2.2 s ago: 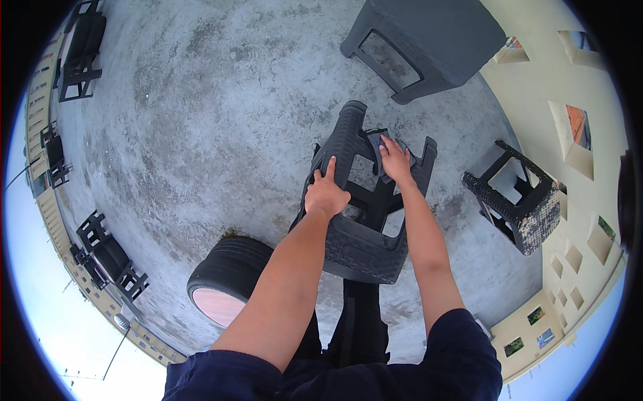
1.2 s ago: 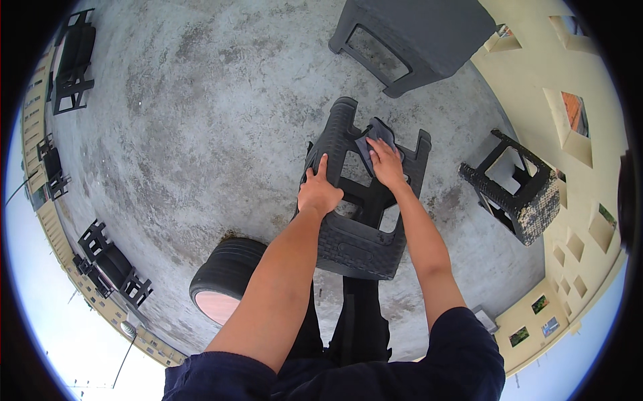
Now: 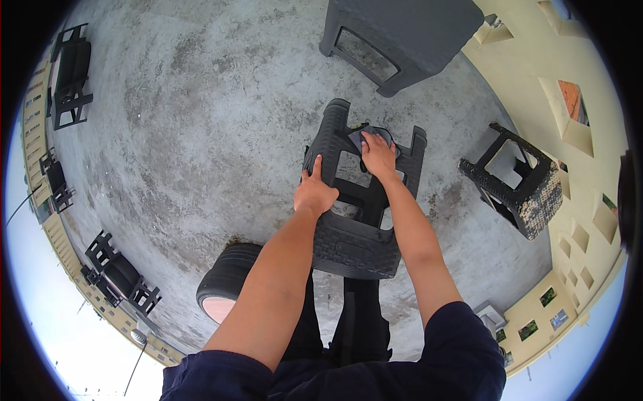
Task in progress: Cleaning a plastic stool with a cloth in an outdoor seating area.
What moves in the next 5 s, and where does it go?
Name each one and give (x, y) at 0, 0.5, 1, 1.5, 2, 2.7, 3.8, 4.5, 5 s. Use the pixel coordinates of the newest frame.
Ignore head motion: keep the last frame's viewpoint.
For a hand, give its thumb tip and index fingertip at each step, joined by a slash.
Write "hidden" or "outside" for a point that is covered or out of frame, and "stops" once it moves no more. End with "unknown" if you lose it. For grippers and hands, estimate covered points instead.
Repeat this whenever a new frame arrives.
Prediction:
gray and green cloth: (372, 141) (359, 137) (397, 146) (341, 130) (399, 150) (347, 130) (344, 134) (349, 135) (310, 186)
left hand: (329, 193)/(315, 156) (327, 190)/(313, 153) (326, 191)/(312, 154) (324, 191)/(311, 155) (335, 194)/(317, 159) (336, 179)/(325, 160) (336, 179)/(325, 160) (339, 174)/(328, 156) (294, 225)/(301, 223)
right hand: (364, 143)/(364, 132) (350, 141)/(350, 131) (392, 151)/(400, 136) (328, 136)/(332, 124) (398, 159)/(402, 146) (338, 141)/(341, 128) (342, 141)/(346, 128) (350, 140)/(353, 127) (311, 217)/(309, 202)

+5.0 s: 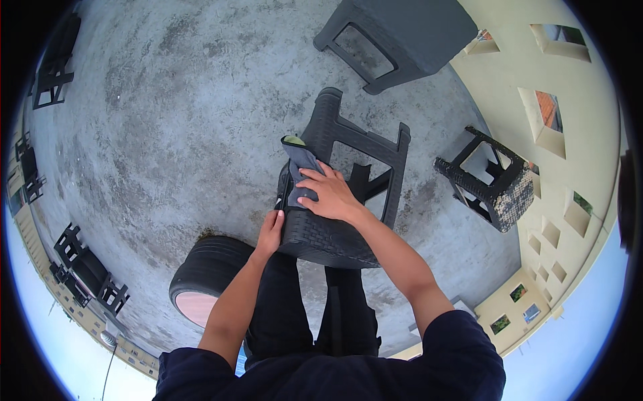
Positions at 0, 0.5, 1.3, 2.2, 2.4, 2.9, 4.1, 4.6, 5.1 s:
dark gray plastic stool: (340, 188) (347, 184) (343, 189) (351, 195) (342, 190) (353, 187) (362, 179) stops
gray and green cloth: (302, 170) (353, 223) (387, 220) (395, 172) (392, 174) (388, 154) (384, 171) (374, 148) (386, 171)
left hand: (279, 212)/(285, 212) (302, 249)/(284, 202) (361, 188)/(335, 149) (386, 145)/(365, 152) (386, 147)/(366, 155) (387, 150)/(372, 158) (376, 162)/(368, 166) stops
right hand: (302, 201)/(300, 187) (353, 241)/(361, 214) (385, 190)/(382, 190) (398, 183)/(392, 174) (400, 184)/(396, 172) (394, 157)/(387, 150) (386, 206)/(384, 174) (369, 146)/(366, 144) (385, 185)/(384, 165)

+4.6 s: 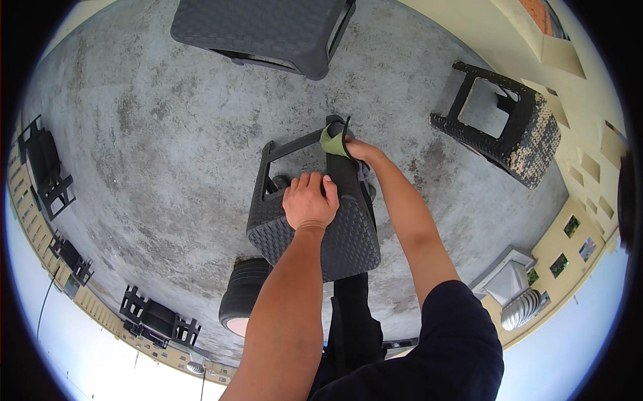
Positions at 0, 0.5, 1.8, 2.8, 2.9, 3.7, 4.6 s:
gray and green cloth: (340, 142) (347, 175) (357, 154) (343, 143) (343, 142) (358, 155) (345, 147)
right hand: (328, 145)/(332, 138) (349, 194)/(344, 167) (349, 154)/(346, 147) (346, 145)/(343, 139) (341, 142)/(338, 137) (334, 155)/(327, 156) (342, 144)/(335, 150)

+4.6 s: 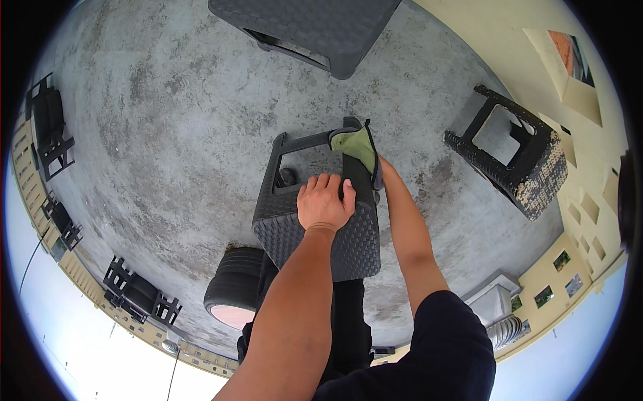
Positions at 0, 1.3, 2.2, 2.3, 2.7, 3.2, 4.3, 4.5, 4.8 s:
dark gray plastic stool: (318, 203) (322, 201) (333, 207) (331, 207) (326, 206) (320, 205) (316, 204) (316, 203) (331, 201)
gray and green cloth: (360, 150) (345, 121) (346, 132) (343, 143) (349, 156) (344, 151) (351, 169) (359, 170) (377, 133)
left hand: (344, 181)/(335, 188) (343, 188)/(339, 193) (338, 181)/(333, 186) (333, 181)/(329, 185) (334, 183)/(329, 186) (335, 185)/(330, 186) (342, 187)/(337, 187) (341, 187)/(336, 186) (360, 185)/(355, 183)
right hand: (357, 147)/(349, 152) (340, 118)/(338, 119) (336, 133)/(330, 130) (336, 148)/(328, 143) (360, 165)/(348, 160) (356, 152)/(343, 147) (359, 192)/(351, 176) (358, 192)/(352, 179) (371, 133)/(367, 127)

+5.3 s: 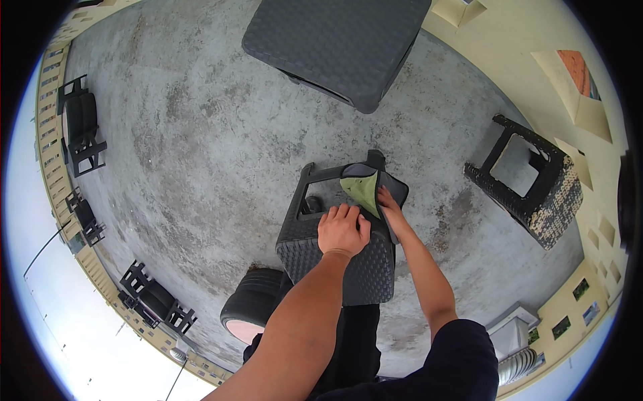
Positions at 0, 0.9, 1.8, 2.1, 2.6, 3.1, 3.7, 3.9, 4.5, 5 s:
dark gray plastic stool: (338, 231) (336, 230) (348, 236) (344, 243) (345, 254) (333, 263) (336, 270) (336, 269) (335, 271) (340, 269)
gray and green cloth: (372, 190) (377, 167) (377, 169) (371, 194) (392, 229) (360, 203) (351, 244) (353, 216) (366, 230) (367, 185)
left hand: (360, 217)/(355, 216) (359, 216)/(354, 216) (356, 215)/(355, 214) (350, 209)/(349, 210) (372, 225)/(364, 206) (345, 257)/(335, 232) (345, 308)/(332, 287) (345, 311)/(337, 288) (343, 322)/(346, 292) (350, 324)/(353, 294)
right hand: (372, 204)/(367, 194) (368, 175)/(366, 172) (369, 179)/(363, 174) (370, 208)/(364, 197) (387, 241)/(386, 226) (357, 210)/(353, 197) (336, 279)/(333, 257) (336, 227)/(348, 200) (352, 247)/(364, 222) (356, 192)/(373, 176)

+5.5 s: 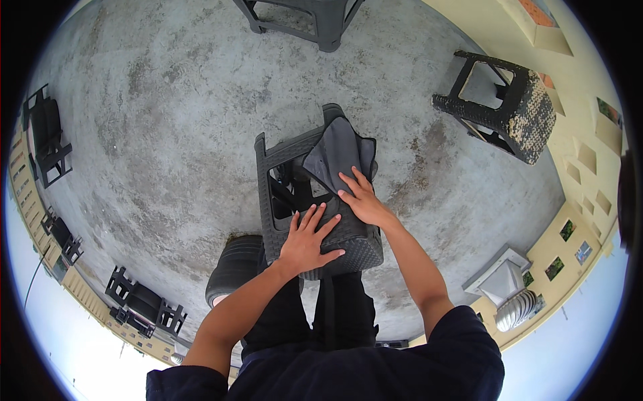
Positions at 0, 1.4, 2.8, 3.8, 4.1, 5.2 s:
gray and green cloth: (340, 155) (335, 127) (345, 144) (329, 122) (344, 143) (340, 119)
right hand: (341, 191)/(342, 173) (319, 131)/(330, 117) (340, 163)/(349, 143) (318, 132)/(331, 115) (337, 161)/(349, 143) (322, 128)/(339, 112)

